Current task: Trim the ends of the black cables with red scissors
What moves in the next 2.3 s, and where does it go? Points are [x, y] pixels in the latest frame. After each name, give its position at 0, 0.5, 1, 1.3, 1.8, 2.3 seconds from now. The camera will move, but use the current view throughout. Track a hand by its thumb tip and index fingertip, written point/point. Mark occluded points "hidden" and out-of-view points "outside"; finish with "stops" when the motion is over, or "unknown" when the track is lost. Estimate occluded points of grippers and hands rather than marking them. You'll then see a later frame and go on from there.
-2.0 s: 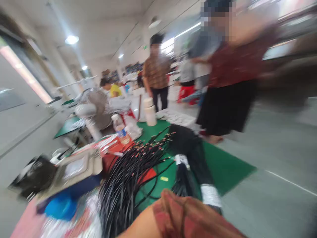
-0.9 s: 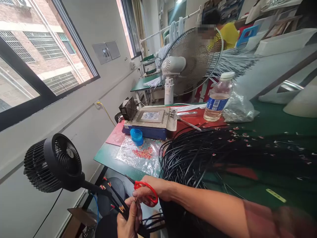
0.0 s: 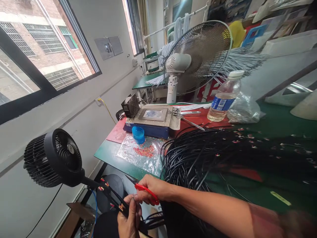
left hand: [132, 197]/[135, 195] [132, 197]/[134, 197] [135, 198]/[140, 203] [133, 199]/[140, 206] [133, 196]/[137, 196] [134, 197]/[135, 194]

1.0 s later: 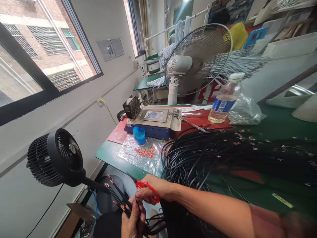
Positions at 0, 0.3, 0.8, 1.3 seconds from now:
left hand: [136, 198]/[141, 203] [134, 199]/[141, 206] [133, 196]/[138, 196] [135, 197]/[136, 194]

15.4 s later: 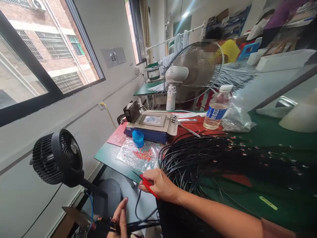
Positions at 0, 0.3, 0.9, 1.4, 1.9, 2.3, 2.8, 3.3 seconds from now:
red scissors: [147, 184] [148, 192] [146, 207] [147, 209] [148, 193] [148, 196] [149, 193] [148, 191]
small bunch of black cables: [115, 227] [128, 212] [116, 219] [119, 218] [118, 217] [124, 215] [128, 211] [128, 208]
single black cable: [137, 206] [146, 224] [137, 230] [139, 230] [141, 230] [145, 227] [148, 225] [147, 223]
left hand: [123, 208]/[125, 200] [138, 203]/[140, 197] [126, 204]/[129, 203] [130, 205]/[132, 206] [131, 206]/[135, 203] [137, 206]/[139, 206] [137, 204]/[142, 212] [137, 201]/[142, 210]
right hand: [139, 189]/[145, 191] [137, 200]/[142, 202] [140, 223]/[150, 210] [139, 216]/[155, 209] [136, 199]/[147, 206] [139, 203]/[147, 208] [138, 197]/[147, 207] [138, 193]/[146, 207]

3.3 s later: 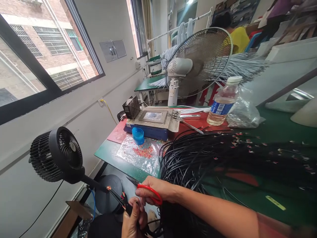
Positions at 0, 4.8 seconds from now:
red scissors: [147, 190] [158, 109]
single black cable: [146, 223] [158, 128]
left hand: [135, 200]/[141, 208] [119, 159]/[121, 155]
right hand: [136, 192]/[144, 206] [156, 110]/[158, 113]

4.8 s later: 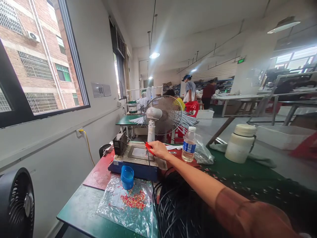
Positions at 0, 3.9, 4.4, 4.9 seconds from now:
red scissors: [149, 146] [189, 183] [175, 216] outside
right hand: [147, 147]/[148, 150] [193, 187]/[191, 185] unknown

